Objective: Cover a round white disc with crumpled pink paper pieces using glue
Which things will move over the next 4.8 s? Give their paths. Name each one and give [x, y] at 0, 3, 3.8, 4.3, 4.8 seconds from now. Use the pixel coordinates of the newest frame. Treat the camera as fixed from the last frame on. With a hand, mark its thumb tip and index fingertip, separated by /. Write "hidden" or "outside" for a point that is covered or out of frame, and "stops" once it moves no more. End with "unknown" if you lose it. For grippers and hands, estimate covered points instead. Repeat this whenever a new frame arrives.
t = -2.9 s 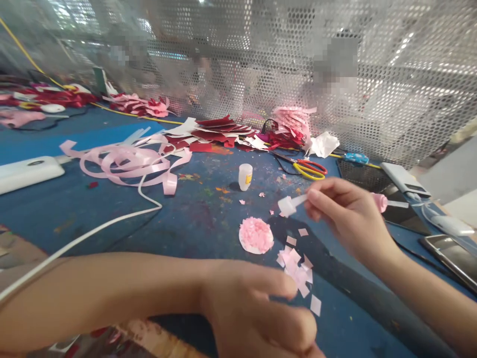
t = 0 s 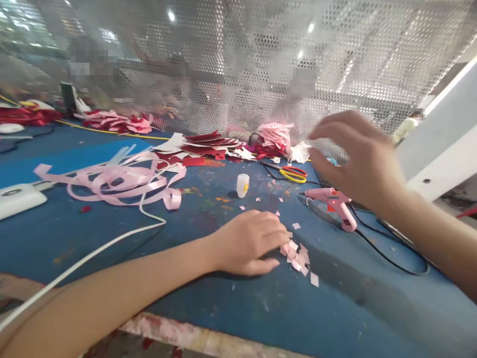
pink hot glue gun: [332, 199] hidden hidden [359, 222] [371, 229]
left hand: [278, 261]/[289, 246] [313, 227]/[295, 209] [311, 227]/[295, 212] [315, 229]/[298, 213] [315, 229]/[299, 215]

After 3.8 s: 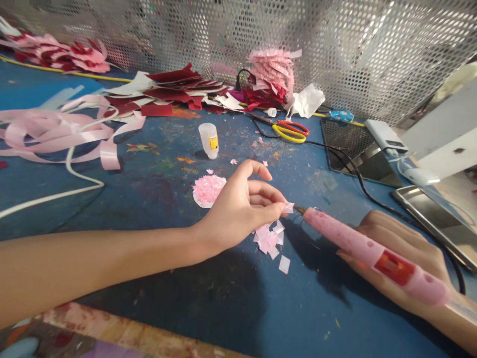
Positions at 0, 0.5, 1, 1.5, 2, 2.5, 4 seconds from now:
pink hot glue gun: hidden [359, 201] [374, 212] [341, 172] stops
small pink paper square: [288, 208] [290, 209] [290, 210] [289, 211] [291, 214] [296, 215] hidden
left hand: [285, 207]/[267, 183] [290, 210]/[270, 186] [291, 209]/[271, 188] [291, 209]/[270, 188] [294, 214]/[271, 189] [294, 216]/[279, 192] [295, 251]/[290, 263]

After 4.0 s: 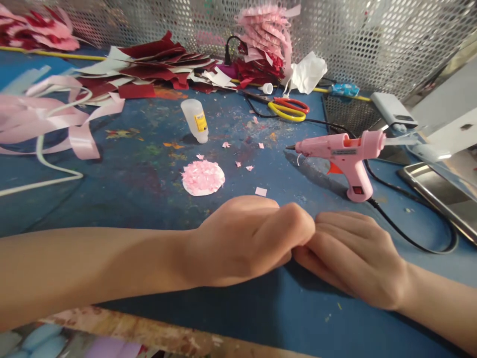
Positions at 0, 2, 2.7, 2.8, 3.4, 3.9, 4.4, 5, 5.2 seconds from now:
pink hot glue gun: [344, 151] [344, 151] [348, 146] [352, 144] [425, 183] [400, 217] [371, 221] [341, 221] [342, 221]
left hand: [293, 238]/[287, 251] [260, 196]/[261, 192] [263, 192]/[257, 194] [265, 191]/[257, 195] [282, 183]/[277, 184] [278, 183]/[279, 181] [275, 180]/[275, 177] [275, 182]/[276, 181] [276, 183]/[276, 182]
right hand: [300, 245]/[311, 264] [366, 159]/[356, 163] [329, 169]/[342, 182] [332, 168]/[347, 183] [346, 187]/[351, 175] [347, 203]/[348, 189] [348, 209]/[339, 198] [360, 216]/[335, 211] [352, 212]/[337, 211]

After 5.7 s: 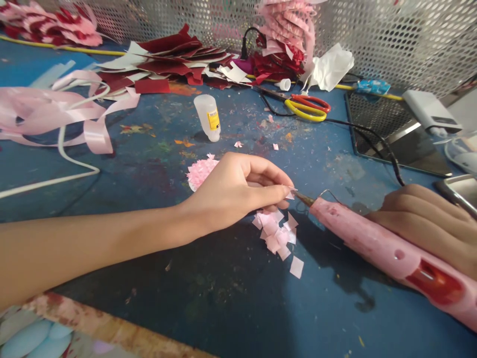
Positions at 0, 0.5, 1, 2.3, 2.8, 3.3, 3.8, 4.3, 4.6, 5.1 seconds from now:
pink hot glue gun: [388, 252] [402, 174] [396, 167] stops
small pink paper square: [290, 194] [290, 193] [298, 204] [306, 213] [308, 211] [308, 211] [304, 220] [300, 231] hidden hidden
left hand: [292, 193]/[294, 192] [293, 193]/[292, 192] [305, 202]/[297, 201] [303, 216]/[307, 212] [304, 216]/[312, 211] [301, 216]/[306, 215] [291, 217]/[294, 223] [291, 225]/[286, 232] [298, 248]/[281, 255] [301, 267]/[294, 269]
right hand: [380, 231]/[366, 231] [354, 187]/[380, 174] unknown

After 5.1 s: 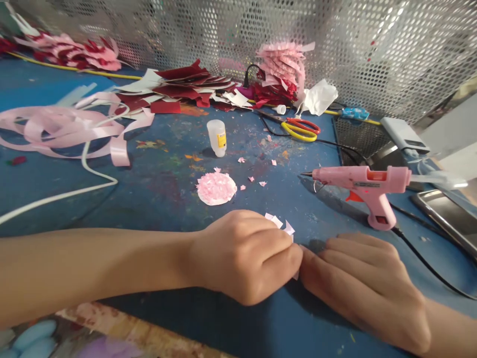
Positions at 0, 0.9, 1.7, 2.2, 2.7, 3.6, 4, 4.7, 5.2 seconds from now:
pink hot glue gun: [366, 182] [366, 182] [366, 182] [371, 179] [416, 201] [426, 271] [420, 277] [387, 275] [382, 273]
left hand: [299, 262]/[292, 267] [282, 185]/[284, 184] [277, 213]/[280, 211] [280, 219]/[274, 221] [288, 223]/[290, 223] [287, 197]/[292, 196] [291, 198]/[290, 201] [292, 204]/[294, 206] [292, 205]/[295, 205]
right hand: [311, 267]/[307, 282] [306, 242]/[331, 266] unknown

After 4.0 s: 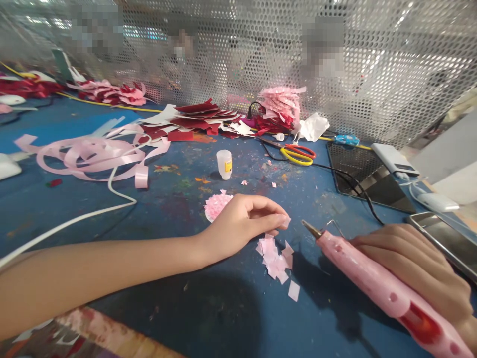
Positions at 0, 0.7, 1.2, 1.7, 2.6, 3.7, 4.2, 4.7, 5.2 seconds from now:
pink hot glue gun: [384, 286] [369, 290] [368, 289] [366, 288] [360, 206] stops
small pink paper square: [285, 222] [289, 227] [289, 226] [288, 228] [290, 229] [296, 235] [295, 237] [294, 246] [293, 258]
left hand: [289, 219]/[289, 222] [290, 225]/[293, 226] [291, 226]/[294, 226] [290, 226]/[294, 228] [293, 231]/[291, 231] [290, 237]/[298, 226] [288, 238]/[295, 219] [287, 249]/[298, 228] [287, 250]/[297, 253]
right hand: [381, 270]/[350, 255] [368, 265]/[347, 264] [366, 262]/[347, 268] [360, 261]/[352, 271] unknown

